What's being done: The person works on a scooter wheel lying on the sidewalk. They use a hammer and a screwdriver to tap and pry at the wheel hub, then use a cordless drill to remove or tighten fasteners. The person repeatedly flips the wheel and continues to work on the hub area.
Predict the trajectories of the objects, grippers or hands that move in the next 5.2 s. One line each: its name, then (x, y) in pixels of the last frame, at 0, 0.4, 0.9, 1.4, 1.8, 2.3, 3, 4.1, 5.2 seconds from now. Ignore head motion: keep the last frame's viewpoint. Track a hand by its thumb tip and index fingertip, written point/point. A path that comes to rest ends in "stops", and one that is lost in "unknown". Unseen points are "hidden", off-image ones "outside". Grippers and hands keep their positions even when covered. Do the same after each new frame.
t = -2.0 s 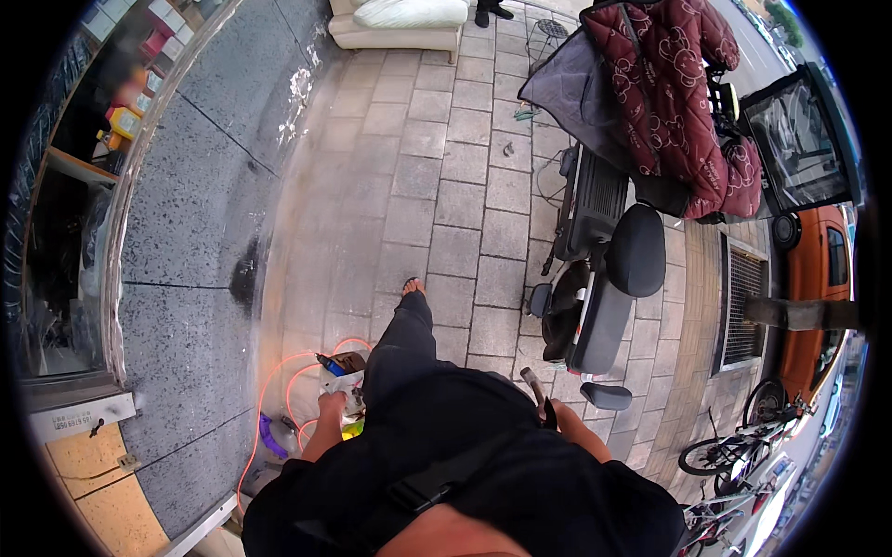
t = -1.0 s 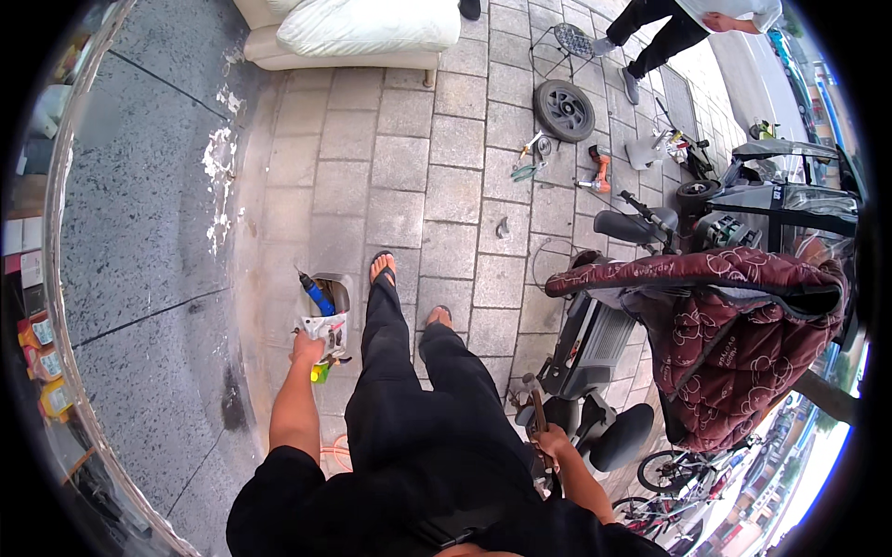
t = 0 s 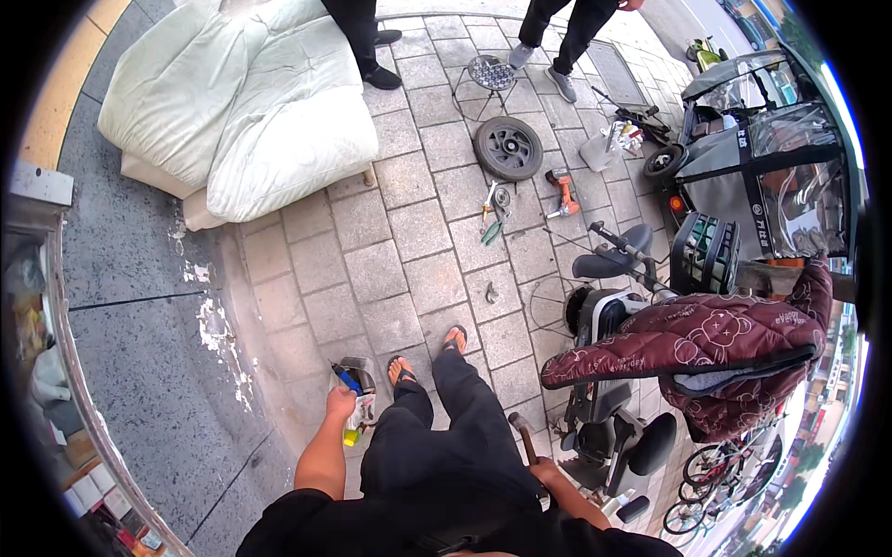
wooden-handled hammer: (530, 448) (511, 409) (497, 393) (511, 396) (520, 397) (530, 399) (541, 378) (488, 340) (491, 342)
scooter wheel: (507, 148) (507, 148) (507, 148) (508, 150) (514, 148) (440, 231) (411, 330) (423, 323) (423, 323)
left hand: (355, 393)/(349, 391) (377, 268)/(369, 264) (478, 189)/(469, 190) (488, 154)/(474, 162) (499, 151)/(488, 157) (425, 245)/(417, 255) (406, 339)/(405, 339) (425, 360)/(418, 364) (349, 408)/(335, 407)
right hand: (521, 469)/(529, 466) (504, 423)/(505, 432) (484, 407)/(482, 413) (409, 404)/(412, 416) (437, 430)/(443, 439) (522, 422)/(525, 426) (544, 401)/(551, 404) (484, 339)/(490, 335) (454, 307)/(460, 307)

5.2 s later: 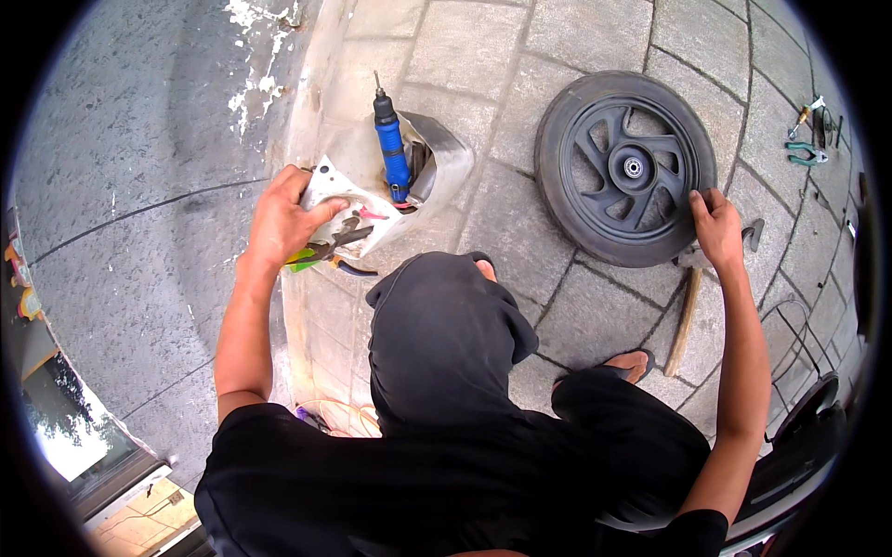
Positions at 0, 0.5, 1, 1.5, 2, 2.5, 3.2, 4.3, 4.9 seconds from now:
white plastic tool caddy: (379, 192) (381, 158) (368, 163) stops
left hand: (342, 204)/(320, 184) (323, 177)/(321, 134) (323, 170)/(298, 141) (450, 172)/(443, 149) (462, 182)/(450, 154) (461, 185)/(455, 161) (463, 141)/(470, 120) (452, 138)/(459, 142) (450, 139)/(456, 145)
right hand: (697, 193)/(702, 205) (715, 199)/(716, 208) (722, 191)/(722, 210) (723, 192)/(723, 207) (715, 187)/(716, 200) (714, 188)/(717, 206) (713, 190)/(713, 210) (713, 196)/(714, 220) (714, 198)/(714, 221)

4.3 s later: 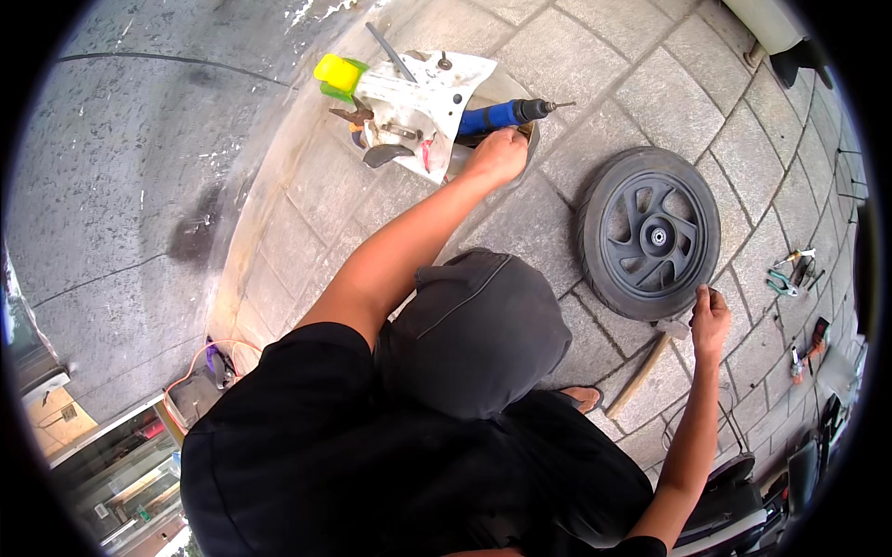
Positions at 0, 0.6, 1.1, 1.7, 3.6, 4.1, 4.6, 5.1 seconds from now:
blue electric screwdriver: (505, 114) (505, 114) (505, 114) (514, 131) (625, 85) stops
small jar with white lid: (479, 152) (479, 152) (479, 152) hidden (488, 167) (478, 160) (513, 163) (597, 129)
left hand: (517, 135)/(515, 141) (514, 135)/(511, 142) (523, 141)/(517, 147) (505, 150)/(498, 116) (482, 169)/(480, 139) (477, 164)/(458, 130) (524, 181)/(536, 143) (585, 150)/(605, 132)
right hand: (705, 285)/(697, 302) (703, 285)/(695, 303) (708, 288)/(699, 300) (702, 282)/(693, 295) (695, 291)/(687, 306) (697, 293)/(689, 309) (700, 295)/(692, 308) (702, 302)/(695, 311)

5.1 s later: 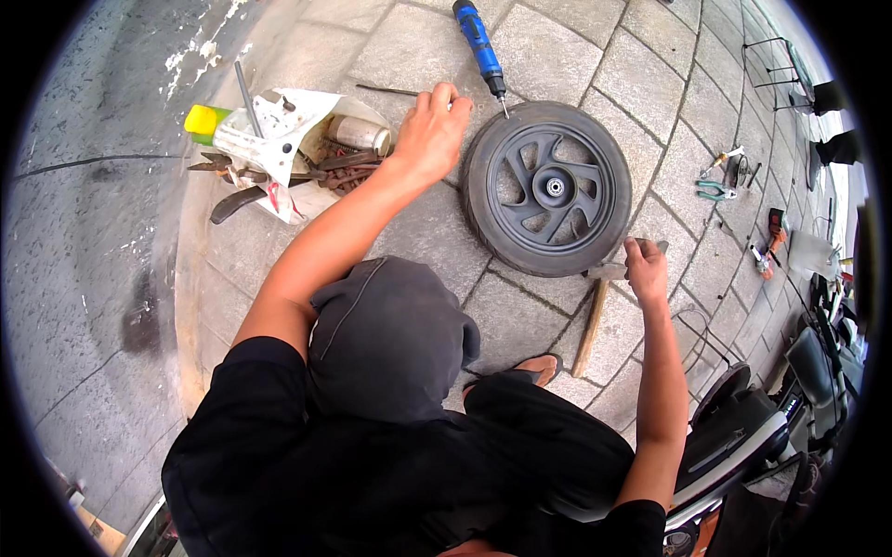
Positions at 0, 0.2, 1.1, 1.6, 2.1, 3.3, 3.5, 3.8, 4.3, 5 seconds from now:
small jar with white lid: (453, 106) (444, 108) (428, 117) stops
short metal punch: hidden hidden hidden hidden hidden (542, 181) (544, 182) (536, 187) (520, 195) (354, 234)
left hand: (449, 130)/(465, 105) (444, 132)/(458, 103) (373, 196)/(382, 185) (351, 174)/(350, 170) (340, 181)/(330, 171) (529, 181)/(523, 173) (535, 183)/(528, 174) (544, 188)/(542, 184) (495, 204)/(495, 195) (370, 236)/(379, 219)
right hand: (629, 237)/(625, 248) (631, 241)/(627, 253) (624, 232)/(621, 245) (625, 234)/(625, 249) (631, 240)/(629, 255) (607, 250)/(609, 256) (607, 250)/(610, 255) (608, 251)/(609, 254) (605, 252)/(605, 257) (604, 244)/(602, 253)

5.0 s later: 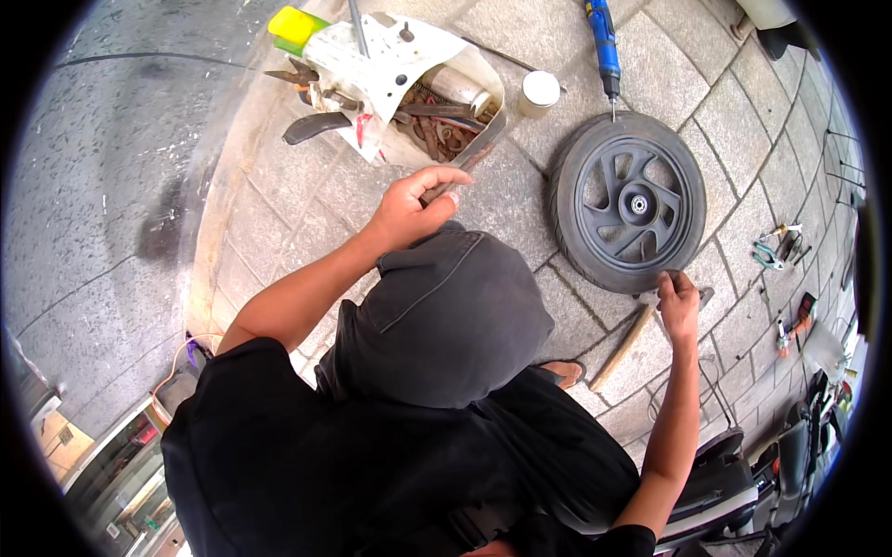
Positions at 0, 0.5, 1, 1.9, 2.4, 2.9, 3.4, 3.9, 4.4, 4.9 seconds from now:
long metal rod: (509, 58) (509, 58) (509, 58) (505, 55) (586, 87) (704, 166) (732, 266) (699, 251) (714, 259) (710, 279)
short metal punch: (435, 192) (405, 179) (412, 142) hidden hidden hidden hidden hidden hidden hidden
left hand: (453, 199)/(465, 184) (425, 176)/(432, 163) (435, 150)/(422, 129) (556, 88)/(555, 84) (553, 44)/(553, 41) (698, 84)/(692, 90) (595, 179)/(566, 153) (591, 176)/(560, 143) (609, 183)/(572, 129) (616, 189)/(583, 122)
right hand: (664, 273)/(659, 280) (667, 274)/(663, 280) (671, 277)/(667, 283) (668, 290)/(663, 296) (668, 290)/(664, 294) (674, 254)/(678, 236) (750, 275)/(730, 265) (707, 242)/(690, 253) (718, 246)/(701, 262) (718, 274)/(701, 268)

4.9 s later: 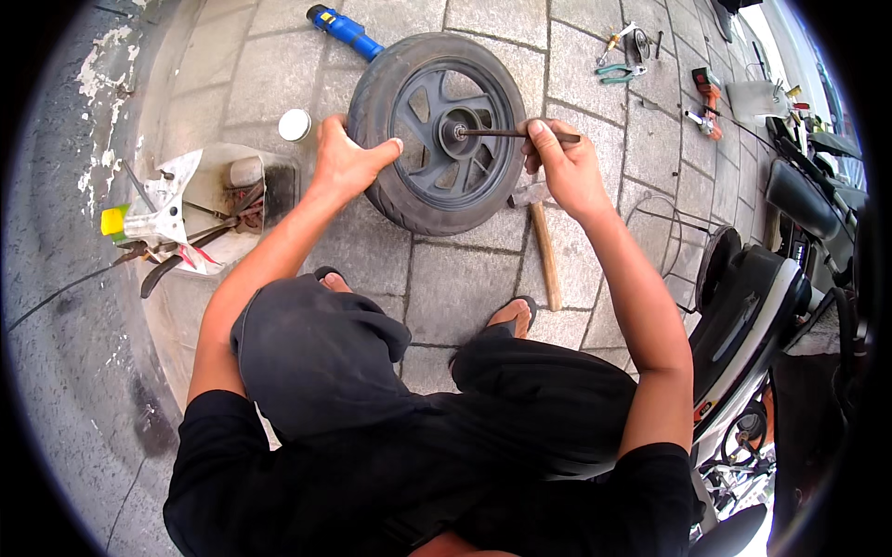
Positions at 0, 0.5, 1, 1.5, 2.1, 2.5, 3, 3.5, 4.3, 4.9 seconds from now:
scooter wheel: (439, 134) (441, 137) (442, 157) (441, 161) (441, 161) (441, 161) (441, 161) (441, 161) (441, 161) hidden
long metal rod: (513, 134) (482, 141) (470, 123) (321, 192) hidden hidden hidden hidden hidden hidden
left hand: (393, 143)/(339, 119) (397, 143)/(348, 125) (393, 184)/(360, 171) (270, 172)/(294, 184) (190, 124)/(233, 140) (422, 284)/(395, 235) (432, 386)/(415, 366) (231, 507)/(234, 477) unknown
right hand: (535, 123)/(520, 133) (527, 123)/(518, 133) (558, 113)/(544, 121) (379, 214)/(362, 173) (434, 176)/(432, 164) (428, 175)/(437, 166) (435, 422)/(445, 399) outside unknown

